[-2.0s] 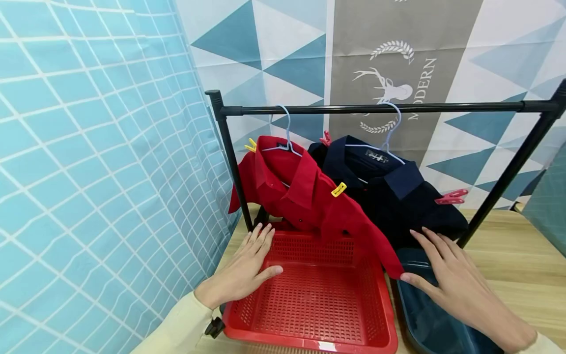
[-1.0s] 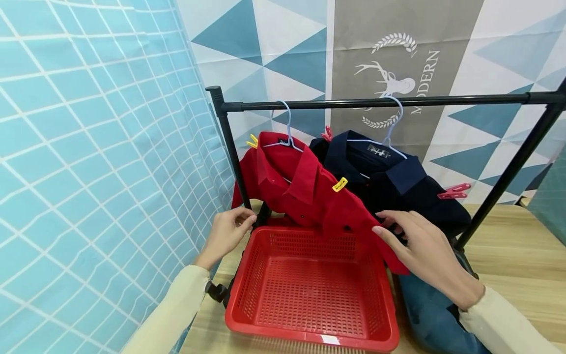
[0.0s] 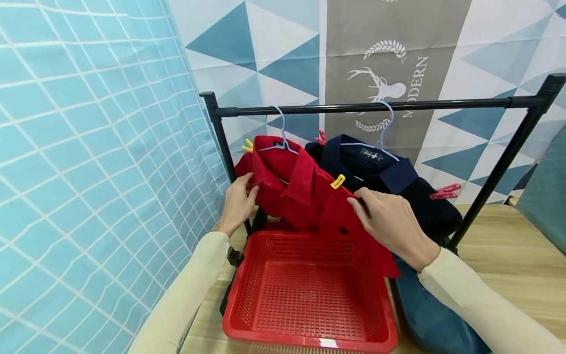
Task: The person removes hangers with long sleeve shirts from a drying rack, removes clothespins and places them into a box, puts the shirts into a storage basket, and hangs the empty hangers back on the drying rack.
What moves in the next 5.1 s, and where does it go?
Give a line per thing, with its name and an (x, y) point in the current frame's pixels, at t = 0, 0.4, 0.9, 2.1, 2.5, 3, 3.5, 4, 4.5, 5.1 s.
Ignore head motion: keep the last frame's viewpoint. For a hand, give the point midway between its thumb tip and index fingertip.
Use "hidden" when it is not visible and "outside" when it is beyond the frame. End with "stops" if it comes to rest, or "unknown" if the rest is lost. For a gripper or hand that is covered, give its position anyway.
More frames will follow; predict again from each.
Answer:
red collared shirt: (304, 195) (308, 197) (322, 197) (333, 200) (336, 200) (346, 200) (349, 205) (346, 233) (328, 277) (321, 281)
light blue wire hanger: (285, 144) (287, 144) (299, 133) (315, 128) (318, 126) (334, 116) (343, 113) (328, 156) (313, 213) (305, 249)
yellow clothespin: (338, 181) (343, 176) (362, 166) (386, 163) (396, 163) (420, 159) (434, 160) (420, 198) (392, 243) (377, 270)
yellow clothespin: (249, 146) (250, 151) (256, 140) (266, 135) (261, 136) (266, 127) (264, 127) (245, 173) (241, 232) (242, 273)
left hand: (249, 179) (246, 172) (245, 162) (236, 278) (235, 285) (235, 287) (233, 286) (232, 289) (230, 287) (223, 294)
right hand: (350, 203) (357, 198) (375, 189) (398, 185) (409, 186) (431, 184) (443, 189) (434, 226) (404, 267) (389, 292)

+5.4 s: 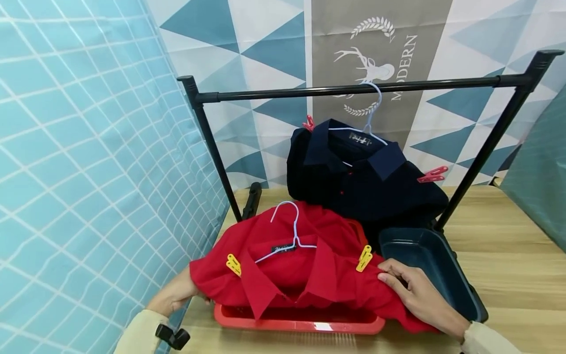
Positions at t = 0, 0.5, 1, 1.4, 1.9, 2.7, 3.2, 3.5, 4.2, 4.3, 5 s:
yellow clothespin: (364, 259) (365, 258) (368, 255) (368, 272) (368, 274) (367, 264) (366, 266) (365, 266) (373, 261) (374, 259) (379, 249)
right hand: (374, 279) (376, 277) (378, 274) (370, 269) (365, 272) (366, 269) (366, 270) (366, 270) (378, 260) (380, 258) (382, 252)

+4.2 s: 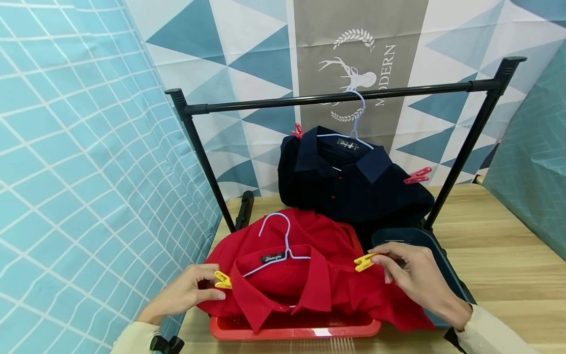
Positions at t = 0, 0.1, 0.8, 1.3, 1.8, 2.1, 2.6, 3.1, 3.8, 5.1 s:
yellow clothespin: (364, 262) (365, 260) (370, 250) (380, 250) (394, 246) (401, 244) (412, 246) (419, 249) (422, 256) (430, 286)
right hand: (369, 260) (371, 258) (373, 252) (382, 254) (396, 249) (403, 248) (414, 249) (420, 253) (424, 260) (423, 263)

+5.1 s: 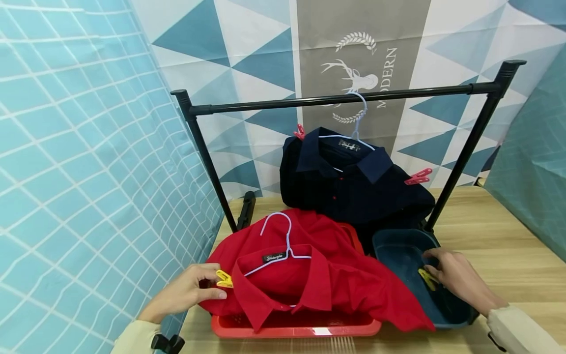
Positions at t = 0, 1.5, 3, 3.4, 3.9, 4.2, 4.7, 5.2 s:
right hand: (423, 264) (319, 259) (235, 278) (227, 271) (215, 286) (209, 286) (207, 288) (204, 283)

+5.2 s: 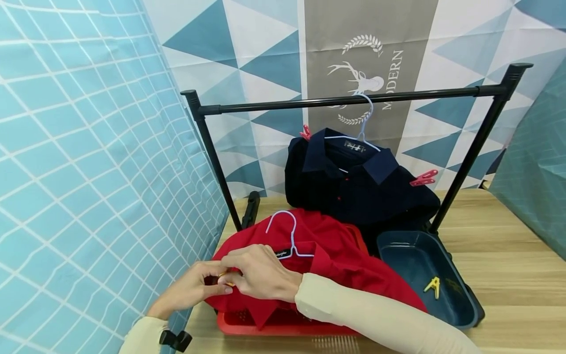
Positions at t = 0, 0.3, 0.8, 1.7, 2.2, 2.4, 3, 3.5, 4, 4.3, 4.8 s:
yellow clothespin: (228, 283) (225, 270) (231, 266) (252, 258) (264, 259) (272, 257) (289, 252) (304, 247) (318, 243) (324, 239) (337, 235)
right hand: (211, 280) (211, 273) (221, 274) (243, 262) (257, 260) (264, 261) (283, 255) (300, 249) (317, 244) (325, 240) (339, 237)

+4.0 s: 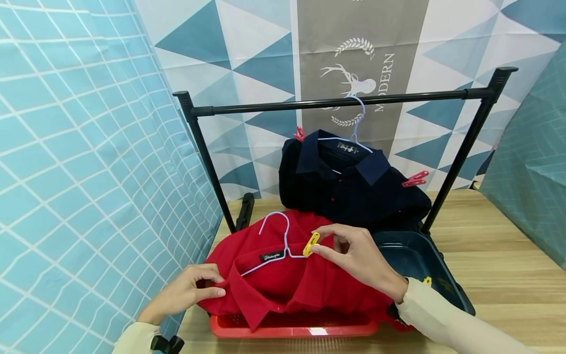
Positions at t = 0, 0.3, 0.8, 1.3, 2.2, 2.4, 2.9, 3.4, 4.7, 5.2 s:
yellow clothespin: (311, 244) (317, 240) (330, 236) (351, 237) (369, 240) (375, 239) (389, 245) (404, 254) (414, 263) (407, 271)
right hand: (310, 245) (318, 241) (332, 237) (353, 239) (370, 240) (376, 240) (390, 245) (402, 253) (409, 269) (409, 271)

